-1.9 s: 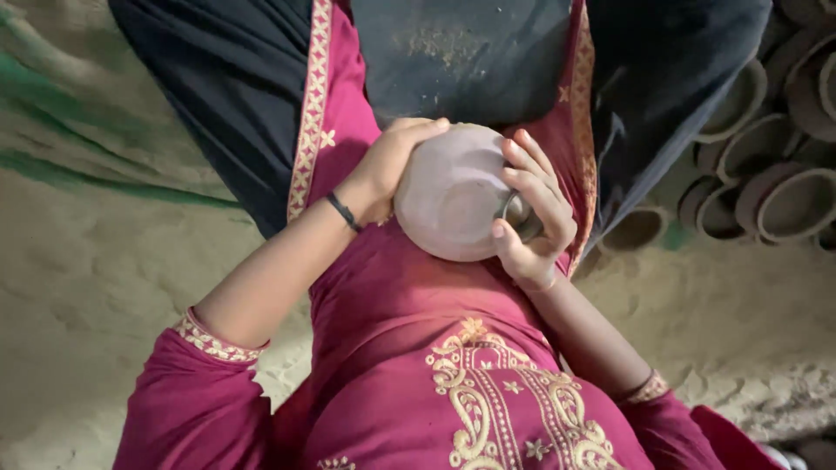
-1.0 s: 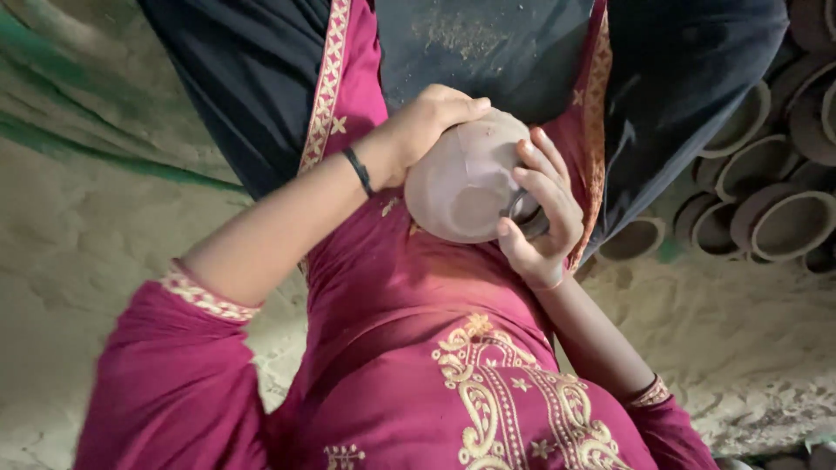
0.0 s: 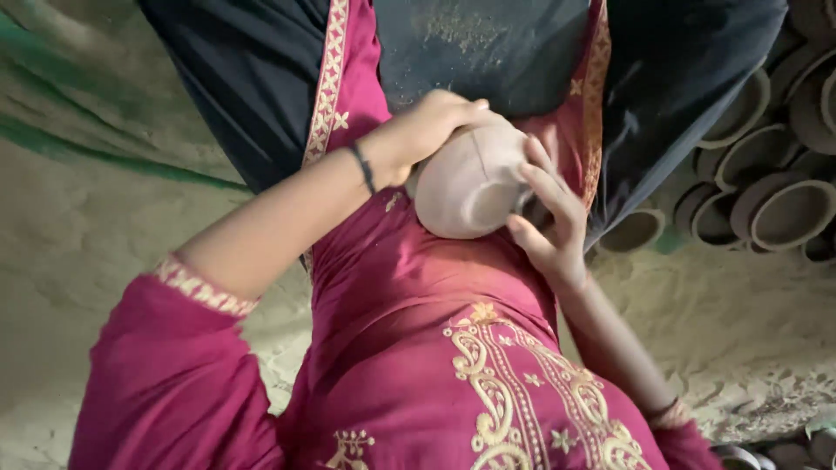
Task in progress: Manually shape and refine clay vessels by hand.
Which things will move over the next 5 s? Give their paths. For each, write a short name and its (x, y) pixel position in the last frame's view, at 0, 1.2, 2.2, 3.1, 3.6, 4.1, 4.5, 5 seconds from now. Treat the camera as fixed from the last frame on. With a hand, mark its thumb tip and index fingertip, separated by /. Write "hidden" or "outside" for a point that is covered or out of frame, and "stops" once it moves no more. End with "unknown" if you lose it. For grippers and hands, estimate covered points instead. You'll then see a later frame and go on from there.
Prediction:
small clay pot: (473, 178) (500, 205) (487, 208) (489, 199) (513, 170) (501, 168) (492, 162) (500, 187)
metal ring scraper: (536, 209) (572, 151) (523, 180) (517, 182) (596, 255) (543, 183) (531, 183) (522, 146)
left hand: (482, 105)/(498, 132) (472, 160)/(479, 197) (485, 145)/(526, 161) (490, 175)/(512, 178) (514, 230)/(519, 161) (499, 215)/(507, 148) (486, 190)/(491, 129) (499, 221)/(514, 159)
right hand: (503, 227)/(514, 174) (538, 174)/(556, 141) (503, 194)/(530, 141) (501, 201)/(515, 143) (563, 254)/(586, 217) (520, 187)/(552, 138) (512, 188)/(540, 144) (510, 161)/(527, 101)

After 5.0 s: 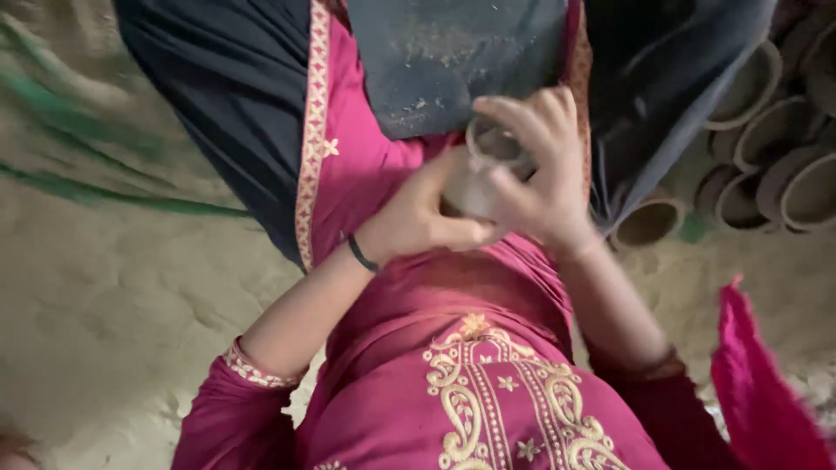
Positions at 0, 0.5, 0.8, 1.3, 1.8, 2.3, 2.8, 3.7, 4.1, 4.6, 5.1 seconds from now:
small clay pot: (483, 187) (531, 154) (507, 198) (501, 188) (503, 186) (498, 165) (493, 171) (482, 153) (467, 140) (468, 156) (452, 129)
metal ring scraper: (500, 144) (653, 150) (552, 199) (510, 196) (515, 189) (577, 244) (512, 178) (513, 167) (529, 196) (510, 161) (492, 207)
left hand: (485, 222)/(495, 157) (531, 198)/(504, 205) (495, 146)/(530, 194) (491, 261)/(524, 197) (496, 251)/(523, 199) (487, 226)/(513, 165) (495, 236)/(513, 176) (476, 200)/(492, 139) (452, 158)/(473, 98) (461, 175)/(481, 137) (388, 92)/(433, 83)
right hand: (491, 160)/(498, 99) (637, 191)/(663, 77) (511, 215)/(565, 146) (484, 205)/(516, 147) (494, 204)/(512, 146) (557, 247)/(566, 211) (503, 198)/(514, 148) (496, 176)/(515, 128) (508, 205)/(529, 164) (475, 175)/(511, 116) (467, 207)/(489, 160)

